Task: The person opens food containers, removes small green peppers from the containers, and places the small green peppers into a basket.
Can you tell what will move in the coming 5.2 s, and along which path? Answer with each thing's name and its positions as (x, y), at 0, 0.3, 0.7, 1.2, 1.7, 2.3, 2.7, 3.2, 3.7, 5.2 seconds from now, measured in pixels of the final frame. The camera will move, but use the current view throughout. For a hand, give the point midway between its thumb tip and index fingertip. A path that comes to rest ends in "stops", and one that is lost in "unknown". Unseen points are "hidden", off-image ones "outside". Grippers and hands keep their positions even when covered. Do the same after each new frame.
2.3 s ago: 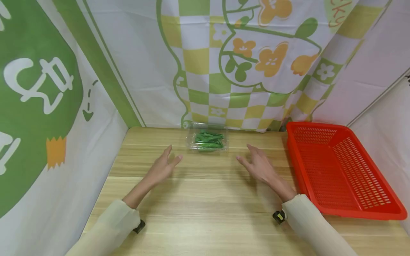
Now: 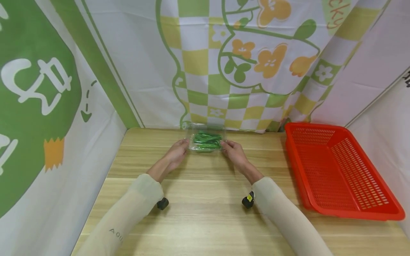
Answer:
clear plastic clamshell container: (206, 140) (206, 140) (208, 142) (208, 148) (210, 157) (211, 168) (212, 171) stops
left hand: (182, 140) (183, 140) (183, 142) (184, 151) (185, 159) (187, 171) (187, 175) (188, 177) (186, 176) (185, 189)
right hand: (217, 141) (217, 141) (219, 143) (220, 150) (224, 159) (225, 171) (226, 176) (225, 180) (228, 177) (195, 183)

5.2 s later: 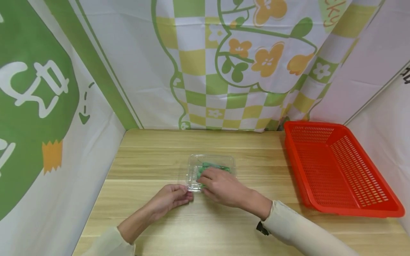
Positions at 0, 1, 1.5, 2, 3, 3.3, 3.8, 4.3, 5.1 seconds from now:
left hand: (184, 190) (185, 190) (184, 190) (184, 190) (184, 190) (184, 190) (185, 190) (186, 202) (206, 184)
right hand: (194, 184) (185, 187) (184, 188) (183, 187) (184, 184) (184, 185) (184, 188) (197, 175) (226, 166)

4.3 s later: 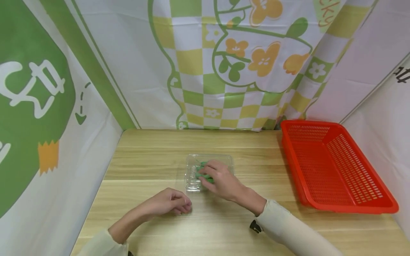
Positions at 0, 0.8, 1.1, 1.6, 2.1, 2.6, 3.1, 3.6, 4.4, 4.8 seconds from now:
left hand: (184, 202) (204, 184) (210, 179) (222, 183) (225, 184) (226, 185) (226, 186) (225, 186) stops
right hand: (195, 175) (224, 165) (232, 168) (234, 177) (231, 186) (227, 190) stops

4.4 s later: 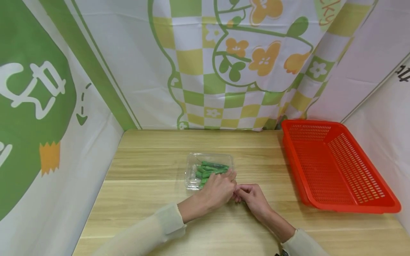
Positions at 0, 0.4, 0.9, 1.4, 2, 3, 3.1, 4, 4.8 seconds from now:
left hand: (227, 185) (223, 184) (225, 183) (229, 180) (225, 172) (197, 146) (196, 145) (184, 135) (189, 147)

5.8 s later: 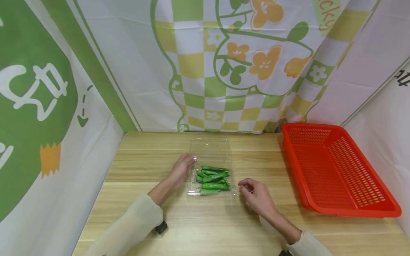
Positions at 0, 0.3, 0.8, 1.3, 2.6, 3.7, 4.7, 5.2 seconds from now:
small green pepper: (216, 177) (216, 177) (216, 177) (216, 177) (208, 178) (211, 168) (230, 146) (250, 134)
right hand: (233, 186) (234, 178) (223, 174) (212, 177) (206, 173) (209, 168) (227, 152) (247, 139)

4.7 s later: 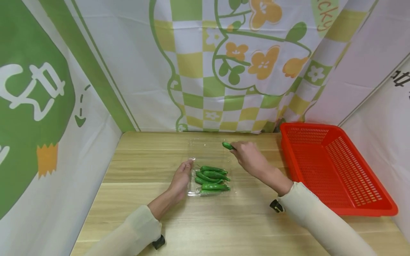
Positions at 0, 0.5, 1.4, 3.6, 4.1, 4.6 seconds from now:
small green pepper: (229, 146) (249, 134) (291, 115) hidden (300, 158) (298, 160)
right hand: (226, 152) (245, 139) (283, 118) unknown

